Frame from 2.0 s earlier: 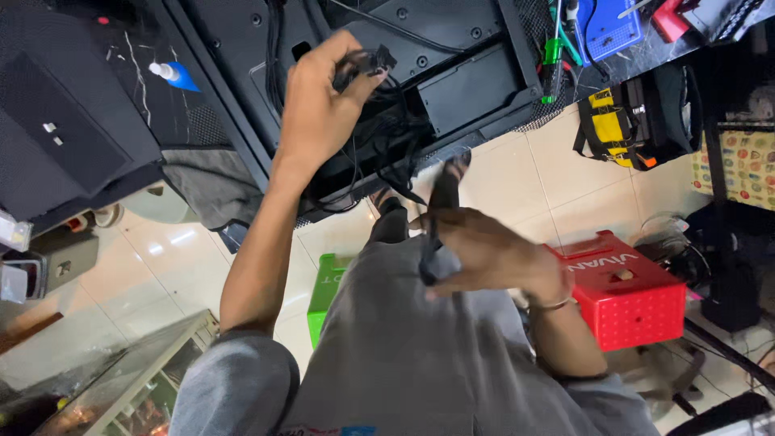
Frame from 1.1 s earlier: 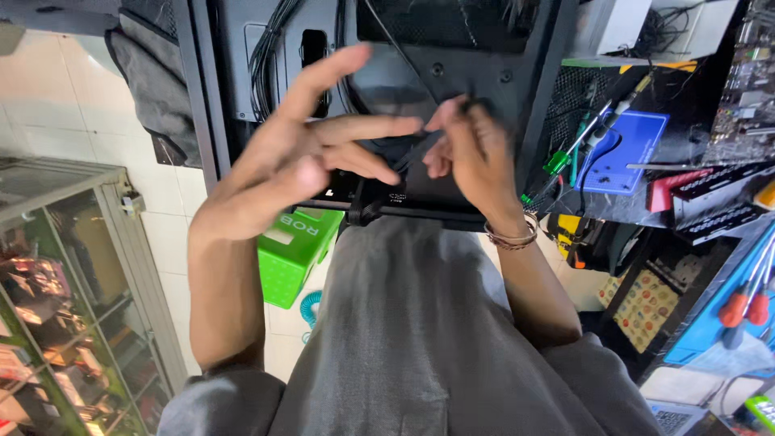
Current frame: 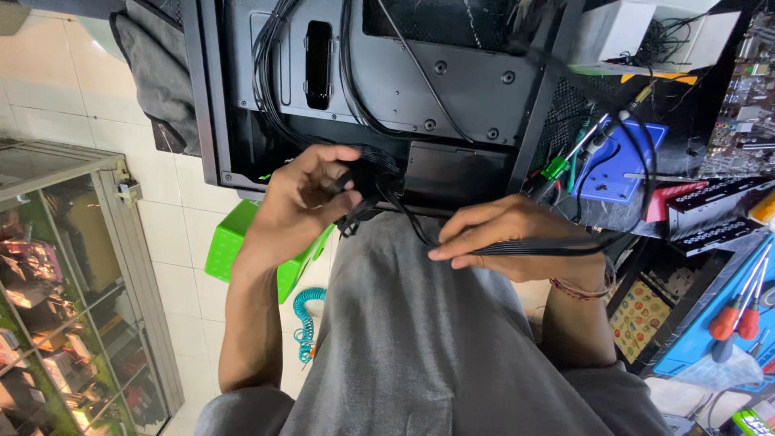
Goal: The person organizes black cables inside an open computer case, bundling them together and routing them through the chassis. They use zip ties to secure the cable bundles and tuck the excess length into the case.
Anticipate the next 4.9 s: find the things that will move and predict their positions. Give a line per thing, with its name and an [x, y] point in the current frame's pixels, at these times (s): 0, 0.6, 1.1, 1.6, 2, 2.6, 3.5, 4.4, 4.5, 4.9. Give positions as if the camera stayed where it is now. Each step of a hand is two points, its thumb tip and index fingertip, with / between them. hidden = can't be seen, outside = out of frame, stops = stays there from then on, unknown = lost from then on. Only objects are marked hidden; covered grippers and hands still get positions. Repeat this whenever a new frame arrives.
long flat black power cable: [581, 251] [559, 250] [597, 216] [604, 188] [567, 210] [599, 198] [438, 48] outside outside [524, 89]
left hand: [357, 199]/[355, 153] [340, 178]/[356, 155] [341, 169]/[338, 160] [348, 160]/[336, 161] [355, 202]/[353, 194] [344, 180]/[338, 182] [377, 180]/[349, 177] [439, 168]/[419, 174] [456, 158]/[436, 161] [497, 11]/[493, 64]
right hand: [452, 261]/[431, 261] [417, 250]/[397, 250] [478, 190]/[467, 183] [480, 178]/[469, 171] [460, 246]/[452, 252] [493, 196]/[479, 194] [423, 35]/[416, 48] unknown

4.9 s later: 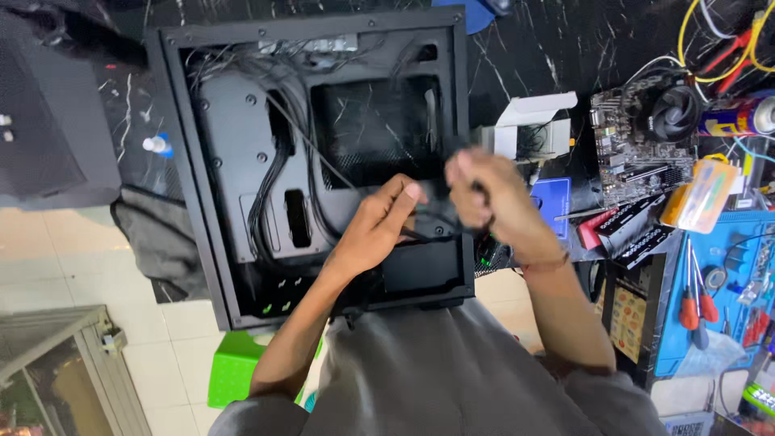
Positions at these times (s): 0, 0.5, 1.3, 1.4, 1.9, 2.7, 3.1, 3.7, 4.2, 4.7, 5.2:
long flat black power cable: [446, 220] [424, 178] [455, 146] [456, 145] [470, 159] [471, 169] [471, 170] [471, 174] [477, 182] [486, 185] [478, 189]
left hand: [412, 185]/[420, 212] [430, 143]/[417, 184] [433, 130]/[428, 124] [420, 110]/[419, 102] [420, 117]/[417, 111] [411, 102]/[413, 84] [402, 99]/[408, 82] [392, 76]/[396, 64] [397, 96]/[398, 38] [404, 104]/[387, 97] [413, 101]/[404, 70]
right hand: [462, 153]/[447, 177] [436, 197]/[430, 183] [447, 53]/[431, 69] [451, 59]/[436, 67] [471, 41]/[451, 69] [454, 34]/[451, 73] [442, 27]/[447, 61] [437, 34]/[451, 62] [427, 58]/[445, 77] [423, 68]/[433, 72] [424, 64]/[417, 57]

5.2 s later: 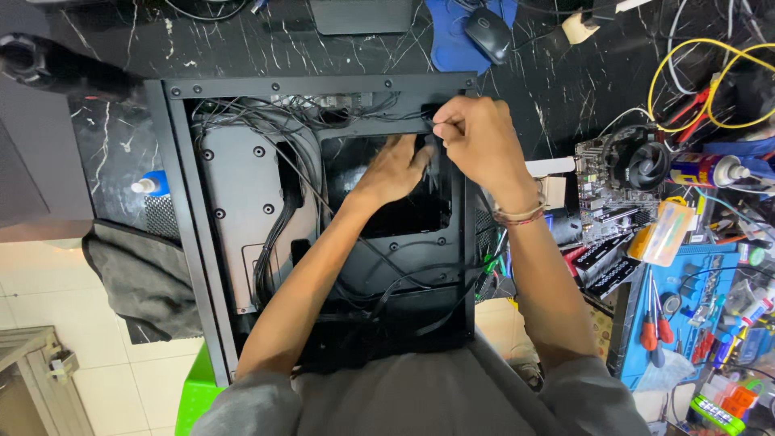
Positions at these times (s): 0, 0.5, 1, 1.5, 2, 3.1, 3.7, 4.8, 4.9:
long flat black power cable: [490, 248] [486, 238] [463, 223] [432, 202] [452, 200] [463, 224] [456, 223] [459, 210] [458, 210]
left hand: [424, 152]/[415, 120] [429, 136]/[430, 150] [418, 147]/[407, 163] [434, 140]/[420, 142] [437, 156]/[425, 147] [442, 267]/[464, 239] [445, 270]/[457, 237] [421, 274]/[446, 254] [430, 266]/[446, 255]
right hand: [442, 125]/[436, 118] [442, 121]/[440, 110] [459, 169]/[465, 135] [450, 124]/[444, 113] [459, 196]/[470, 167] [478, 226]/[474, 207] [461, 188]/[458, 171] [459, 151]/[454, 142] [462, 150]/[460, 149]

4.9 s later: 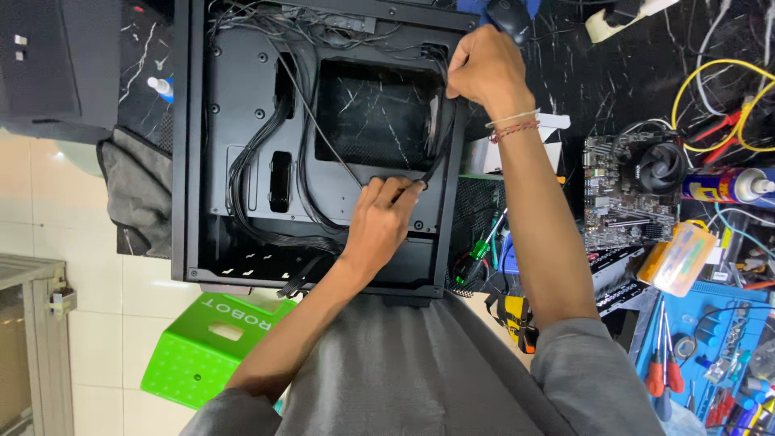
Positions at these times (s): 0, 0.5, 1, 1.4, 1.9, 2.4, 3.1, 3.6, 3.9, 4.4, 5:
long flat black power cable: [441, 145] [441, 148] [444, 150] [445, 151] [452, 141] [451, 144] [450, 140] [450, 143] [449, 142] [450, 143] [462, 158]
left hand: [403, 194]/[419, 182] [416, 199]/[425, 188] [396, 223]/[392, 207] [369, 226]/[392, 201] [433, 156]/[444, 139] [430, 163]/[440, 148] [432, 156]/[442, 141] [436, 160]/[442, 146] [436, 158]/[441, 146] [438, 156]/[441, 146] [485, 152]/[494, 148]
right hand: [455, 93]/[452, 87] [461, 86]/[444, 83] [456, 82]/[448, 53] [453, 84]/[443, 56] [463, 56]/[442, 54] [502, 34]/[481, 13] [445, 58]/[451, 21] [458, 56]/[458, 22] [453, 57]/[458, 23] [454, 58]/[460, 22] [514, 128]/[523, 110]

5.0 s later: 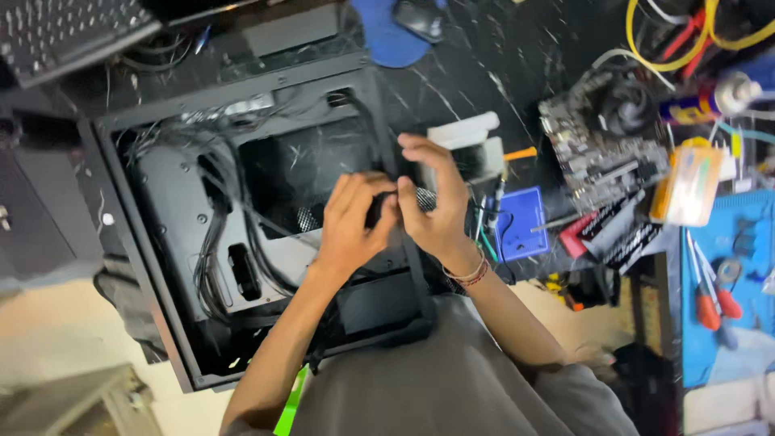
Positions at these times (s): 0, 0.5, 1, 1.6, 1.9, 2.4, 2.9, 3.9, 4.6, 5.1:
long flat black power cable: [385, 194] [451, 187] stops
black twist tie: hidden hidden hidden [458, 198] [447, 209] [455, 229] [467, 259] [464, 158] [443, 153] [428, 155]
left hand: [391, 196]/[399, 187] [457, 192]/[461, 184] [450, 181]/[459, 178] [436, 187]/[424, 179] [440, 211]/[423, 186] [429, 229]/[428, 219] [450, 261]/[466, 259] [455, 162]/[460, 154] [419, 148]/[424, 144] [408, 143]/[410, 145]
right hand: [403, 171]/[404, 151] [488, 194]/[502, 177] [490, 186]/[489, 180] [473, 202]/[478, 194] [459, 209]/[461, 209] [497, 224]/[487, 230] [469, 255]/[472, 256] [479, 171]/[475, 167] [469, 172]/[476, 160] [484, 174]/[477, 184]

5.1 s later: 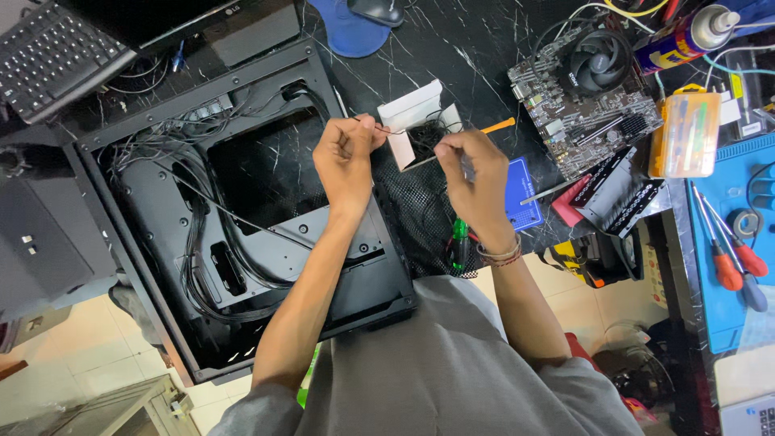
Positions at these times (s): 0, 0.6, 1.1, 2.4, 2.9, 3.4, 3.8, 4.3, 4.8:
black twist tie: [390, 131] [395, 126] [412, 127] [416, 122] [467, 127] [556, 112] [505, 128] [514, 130] [501, 139]
left hand: [368, 121]/[371, 124] [407, 132]/[405, 125] [417, 132]/[412, 126] [396, 124]/[398, 125] [414, 134]/[404, 140] [395, 131]/[390, 136] [419, 137]/[418, 129] [416, 131]/[411, 133] [402, 127]/[401, 145]
right hand: [441, 141]/[436, 153] [441, 140]/[431, 147] [445, 141]/[441, 146] [483, 112]/[476, 116] [499, 117]/[480, 125] [599, 112]/[575, 102] [533, 123]/[512, 122] [543, 126]/[524, 125] [513, 139]/[496, 139]

